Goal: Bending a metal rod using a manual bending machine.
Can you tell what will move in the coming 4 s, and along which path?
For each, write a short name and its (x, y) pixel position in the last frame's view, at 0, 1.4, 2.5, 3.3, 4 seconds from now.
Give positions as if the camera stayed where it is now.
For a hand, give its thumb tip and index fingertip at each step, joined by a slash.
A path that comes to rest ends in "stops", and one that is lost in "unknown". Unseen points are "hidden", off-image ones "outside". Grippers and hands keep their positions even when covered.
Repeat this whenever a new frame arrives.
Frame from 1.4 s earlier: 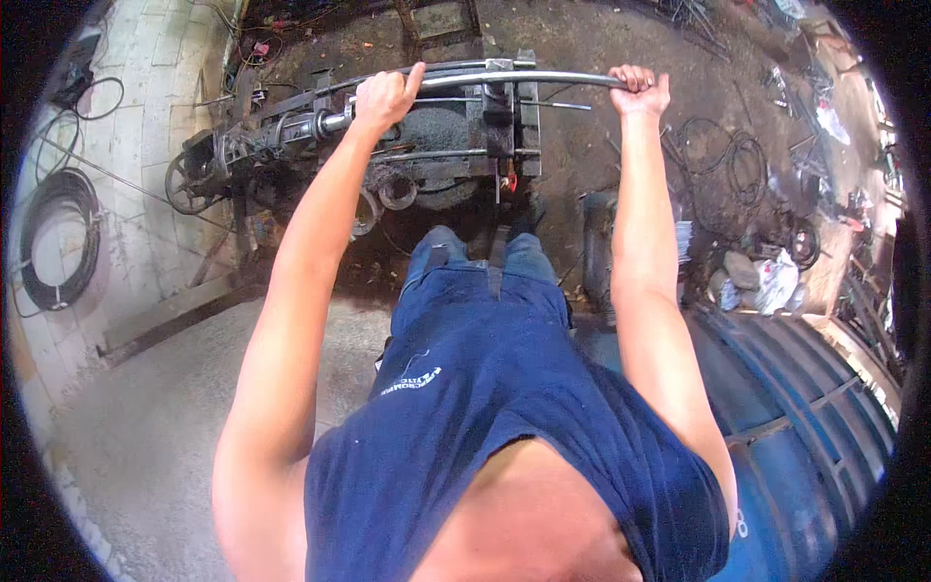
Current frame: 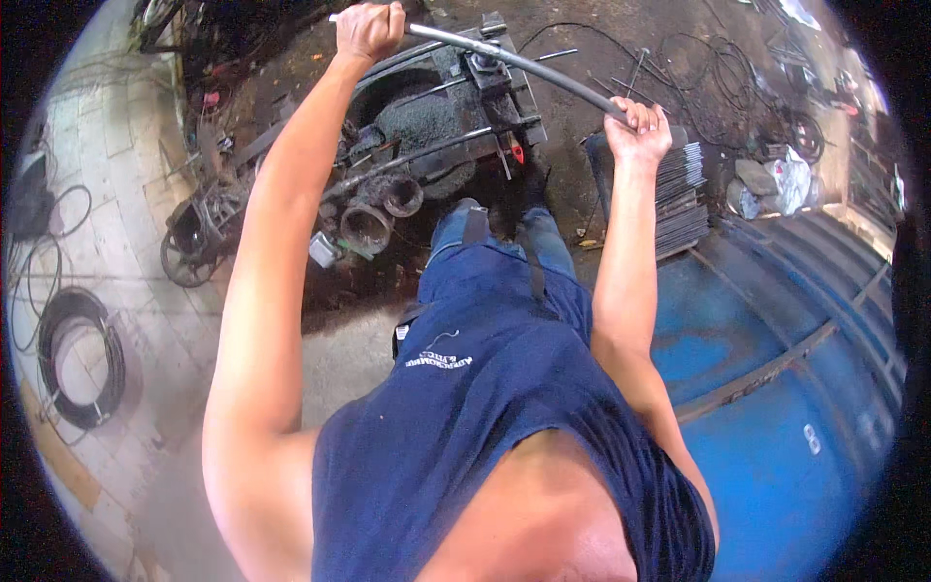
long steel handle bar: (502, 55) (533, 62) stops
left hand: (398, 6)/(385, 26) (363, 222)/(361, 214) (413, 104)/(408, 97) stops
right hand: (656, 108)/(653, 133) (444, 124)/(441, 125) (431, 90)/(433, 92) (451, 108)/(448, 83) (462, 126)/(454, 102)

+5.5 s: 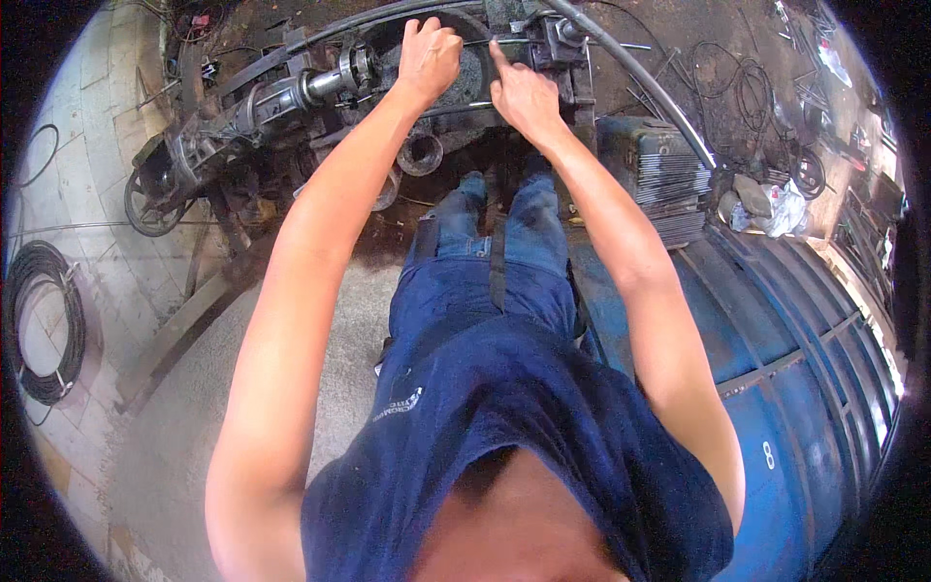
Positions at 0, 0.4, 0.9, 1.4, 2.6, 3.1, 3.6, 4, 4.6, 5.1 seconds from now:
small wooden-handled brush: hidden hidden hidden hidden hidden (553, 117) (547, 153) (458, 64) (460, 46) (463, 56)
left hand: (451, 51)/(449, 52) (452, 49)/(451, 51) (451, 49)/(449, 51) (441, 146)/(442, 142) (357, 223)/(339, 200) (361, 218)/(346, 192) (371, 198)/(356, 172) (367, 204)/(351, 178) (359, 211)/(339, 186) (359, 209)/(341, 183)
right hand: (499, 84)/(496, 49) (494, 72)/(497, 37) (501, 111)/(504, 98) (480, 134)/(481, 124) (451, 145)/(457, 139) (548, 116)/(561, 122) (561, 179)/(558, 184) (463, 82)/(468, 78) (461, 61)/(472, 65) (466, 76)/(474, 71)

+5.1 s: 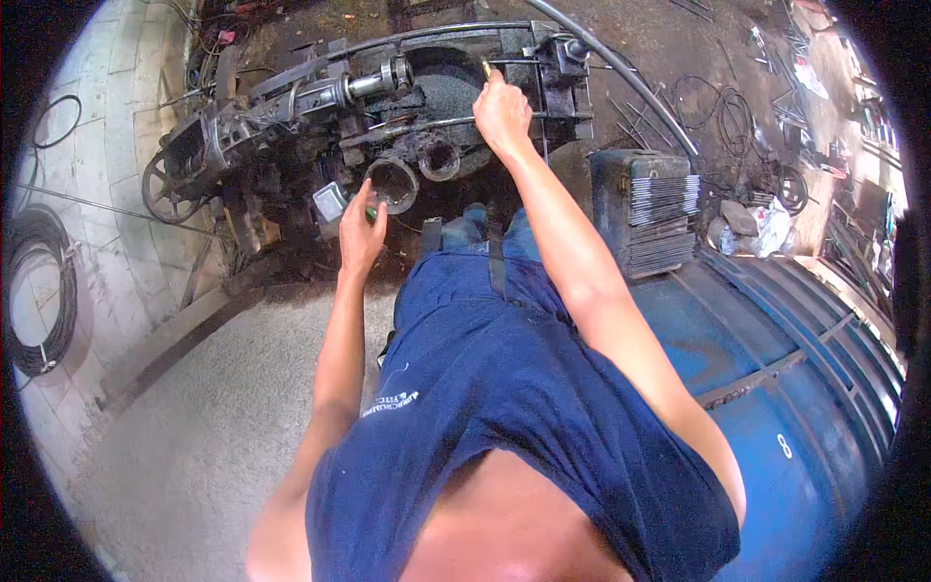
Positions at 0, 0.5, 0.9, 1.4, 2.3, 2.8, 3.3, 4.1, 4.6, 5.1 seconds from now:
small wooden-handled brush: (487, 70) (487, 72) (488, 75) (561, 154) (518, 147) (518, 147) hidden hidden hidden hidden
thin straight metal rod: (544, 134) (544, 134) (544, 134) (544, 134) (544, 135) (554, 156) (570, 211) (403, 197) (136, 232) (124, 263)
left hand: (382, 205)/(367, 179) (383, 207)/(367, 182) (386, 206)/(371, 179) (383, 212)/(370, 185) (371, 231)/(356, 206) (390, 216)/(373, 192) (444, 222)/(419, 202) (384, 174)/(340, 163) (232, 154)/(208, 141) (165, 160)/(163, 167)
right hand: (490, 86)/(495, 84) (492, 101)/(497, 87) (491, 97)/(497, 90) (561, 169)/(554, 168) (532, 151)/(541, 150) (551, 176)/(551, 174) (584, 212)/(585, 220) (469, 153)/(472, 163) (296, 162)/(303, 172) (231, 192)/(238, 193)

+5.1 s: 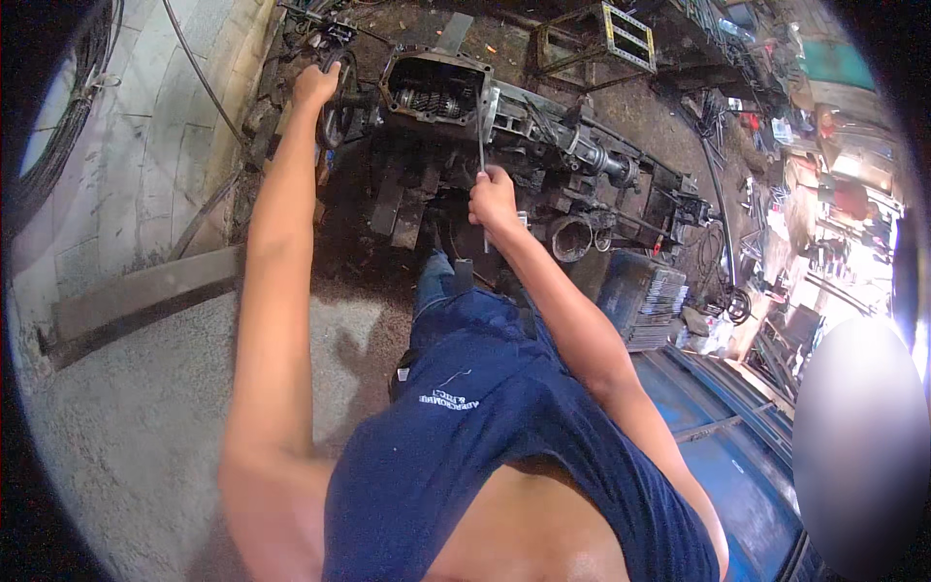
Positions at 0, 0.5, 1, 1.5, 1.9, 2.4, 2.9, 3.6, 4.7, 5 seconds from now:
thin straight metal rod: (482, 167) (471, 154) (470, 168) (449, 153) (449, 150) (597, 223) (641, 267) (649, 247) (646, 257) (646, 257)
green switch lever: (534, 244) (534, 244) (534, 244) (534, 244) (534, 244) (534, 244) (534, 244) (499, 243) (550, 239) (550, 239)
sliding steel clamp block: (691, 208) (691, 208) (691, 208) (691, 208) (691, 208) (691, 208) (691, 208) (691, 208) (685, 204) (671, 200)
left hand: (335, 63)/(311, 67) (324, 87)/(310, 98) (328, 74)/(308, 84) (329, 75)/(312, 89) (348, 51)/(329, 68) (424, 130)/(408, 110) (529, 252)/(524, 257) (502, 243)/(496, 243) (597, 127)/(584, 117) (603, 129)/(593, 118)
right hand: (482, 170)/(474, 172) (466, 162)/(466, 163) (465, 154)/(451, 154) (444, 150)/(444, 145) (447, 148)/(446, 145) (596, 278)/(591, 279) (629, 294)/(627, 293) (644, 245)/(648, 243) (690, 190)/(681, 183) (676, 181)/(668, 176)

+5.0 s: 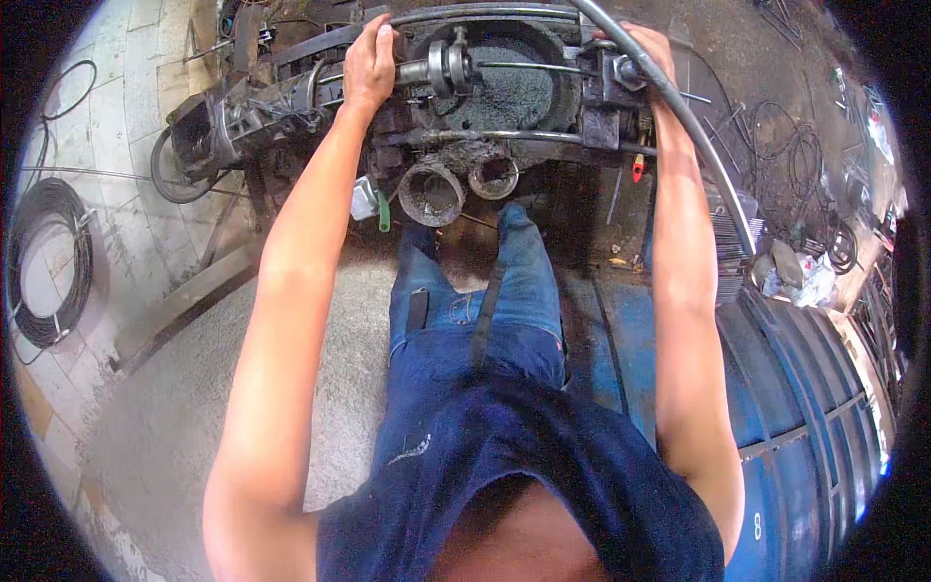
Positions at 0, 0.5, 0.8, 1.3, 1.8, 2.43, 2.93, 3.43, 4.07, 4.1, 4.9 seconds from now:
long steel handle bar: (655, 73) (655, 73) (655, 73) (655, 73) (655, 73) (655, 73) (644, 91) (631, 48) (634, 49) (632, 48) (636, 42)
sliding steel clamp block: (617, 79) (609, 86) (601, 88) (602, 91) (603, 91) (600, 82) (592, 82) stops
left hand: (386, 28)/(387, 16) (388, 34)/(391, 22) (379, 37)/(383, 16) (383, 41)/(389, 19) (388, 41)/(391, 19) (392, 29)/(384, 11) (367, 169)/(359, 151) (396, 210)/(384, 198) (397, 205)/(386, 194) (397, 205)/(386, 194) (407, 209)/(400, 194)
right hand: (616, 41)/(604, 35) (612, 42)/(599, 44) (611, 45)/(591, 46) (617, 46)/(594, 47) (618, 45)/(597, 46) (633, 24)/(621, 28) (629, 114)/(632, 102) (587, 16)/(606, 7) (585, 12)/(609, 16) (586, 12)/(611, 16) (599, 7)/(625, 28)

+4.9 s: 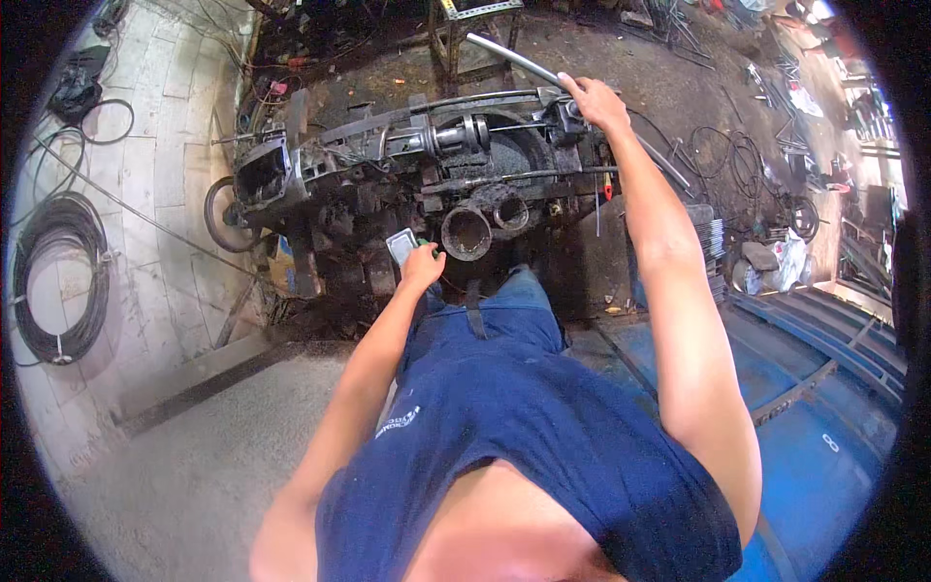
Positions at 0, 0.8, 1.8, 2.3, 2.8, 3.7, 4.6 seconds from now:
right hand: (561, 78)/(577, 90) (549, 84)/(567, 89) (545, 85)/(563, 84) (547, 84)/(562, 83) (553, 84)/(564, 86) (546, 85)/(559, 89) (544, 87)/(560, 93)

